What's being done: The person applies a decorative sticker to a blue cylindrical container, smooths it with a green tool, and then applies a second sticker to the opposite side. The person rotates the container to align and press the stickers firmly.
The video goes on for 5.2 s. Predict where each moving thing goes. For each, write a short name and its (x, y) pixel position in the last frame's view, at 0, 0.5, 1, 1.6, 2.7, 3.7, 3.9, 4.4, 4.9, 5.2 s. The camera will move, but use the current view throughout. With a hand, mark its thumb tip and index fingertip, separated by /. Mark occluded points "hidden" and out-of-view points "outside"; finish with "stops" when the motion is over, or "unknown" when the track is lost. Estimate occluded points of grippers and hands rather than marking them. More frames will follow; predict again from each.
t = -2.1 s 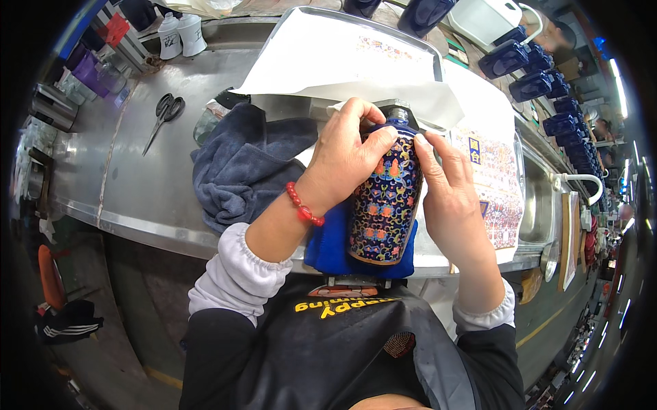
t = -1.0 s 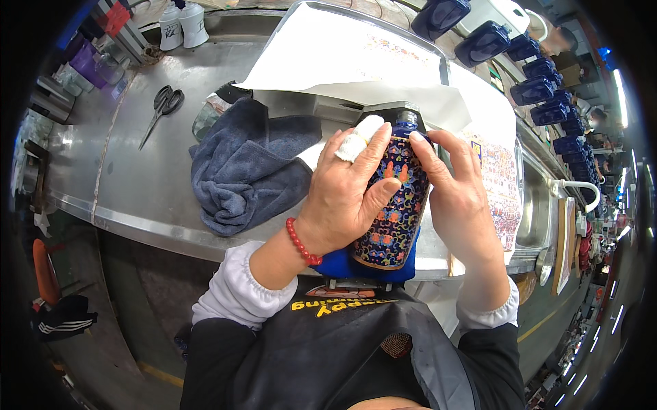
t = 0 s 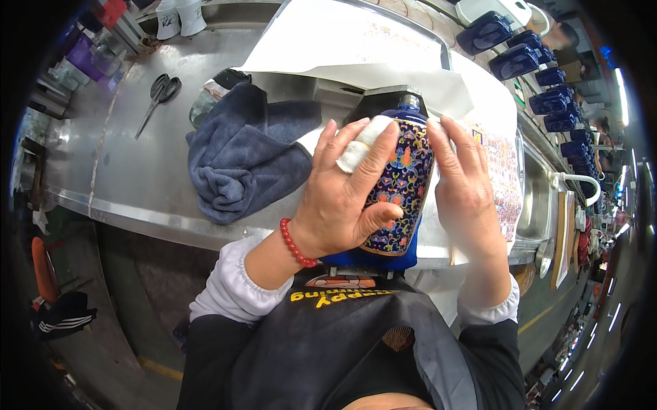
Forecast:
blue patterned ceramic bottle: (397, 182) (397, 182) (398, 181) (398, 181) (396, 179) (397, 180) (396, 170) (396, 169) (399, 183) (396, 183)
green scraper card: hidden (445, 184) (450, 175) (455, 165) (432, 184) (425, 224) (430, 217) (424, 218) (418, 220) (426, 216)
left hand: (407, 222)/(395, 130) (389, 242)/(371, 151) (402, 247)/(385, 149) (411, 249)/(410, 165) (380, 247)/(363, 170) (402, 199)/(363, 126) (414, 271)/(426, 210) (414, 272)/(421, 208) (395, 268)/(370, 190) (390, 271)/(371, 199)
right hand: (447, 172)/(425, 126) (448, 189)/(430, 153) (430, 197)/(412, 155) (454, 172)/(454, 145) (424, 209)/(417, 192) (434, 214)/(429, 206) (430, 204)/(424, 197) (425, 205)/(419, 199) (424, 205)/(414, 196) (428, 198)/(426, 190)

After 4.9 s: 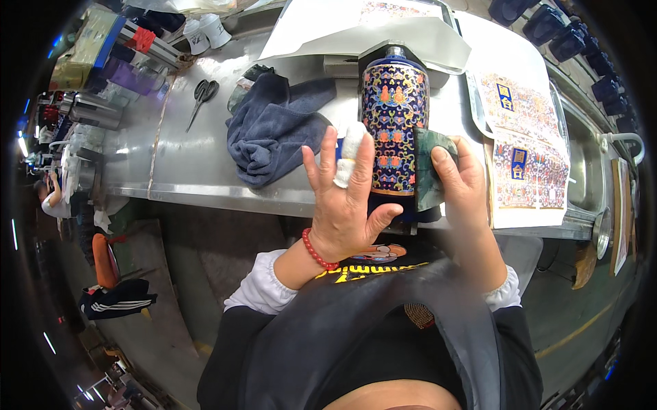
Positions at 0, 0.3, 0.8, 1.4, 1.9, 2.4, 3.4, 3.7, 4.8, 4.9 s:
green scraper card: (433, 168) (438, 161) (447, 177) (416, 223) (444, 200) (445, 195) (444, 188) (445, 188) (433, 180) (433, 180)
left hand: (405, 214)/(369, 136) (403, 220)/(373, 145) (400, 222)/(376, 157) (393, 211)/(378, 156) (372, 211)/(388, 189) (380, 212)/(402, 195) (373, 209)/(396, 193) (375, 211)/(391, 192) (412, 222)/(377, 137) (415, 220)/(379, 133)
right hand: (435, 150)/(427, 145) (435, 141)/(434, 135) (438, 182)/(440, 162) (426, 225)/(419, 212) (433, 204)/(438, 186) (436, 196)/(442, 179) (437, 190)/(443, 177) (436, 190)/(442, 172) (435, 161)/(431, 159) (435, 161)/(431, 159)

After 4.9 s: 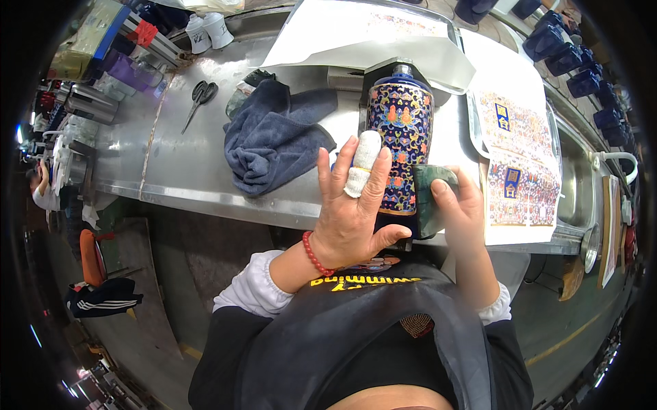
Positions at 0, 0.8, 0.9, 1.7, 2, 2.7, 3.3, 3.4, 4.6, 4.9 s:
green scraper card: (430, 198) (427, 198) (426, 197) (426, 202) (426, 201) hidden hidden hidden (408, 95) (449, 80)
left hand: (412, 237)/(381, 150) (426, 230)/(392, 122) (425, 230)/(396, 117) (427, 180)/(380, 74) (422, 174)/(391, 84) (409, 152)/(387, 90) (415, 156)/(391, 89) unknown
right hand: (433, 180)/(429, 177) (430, 183)/(428, 180) (429, 184)/(427, 180) (429, 184)/(427, 179) (432, 188)/(430, 176) (433, 141)/(412, 91) (431, 131)/(412, 89) (430, 131)/(412, 89) (426, 108)/(423, 96) (417, 115)/(415, 98)

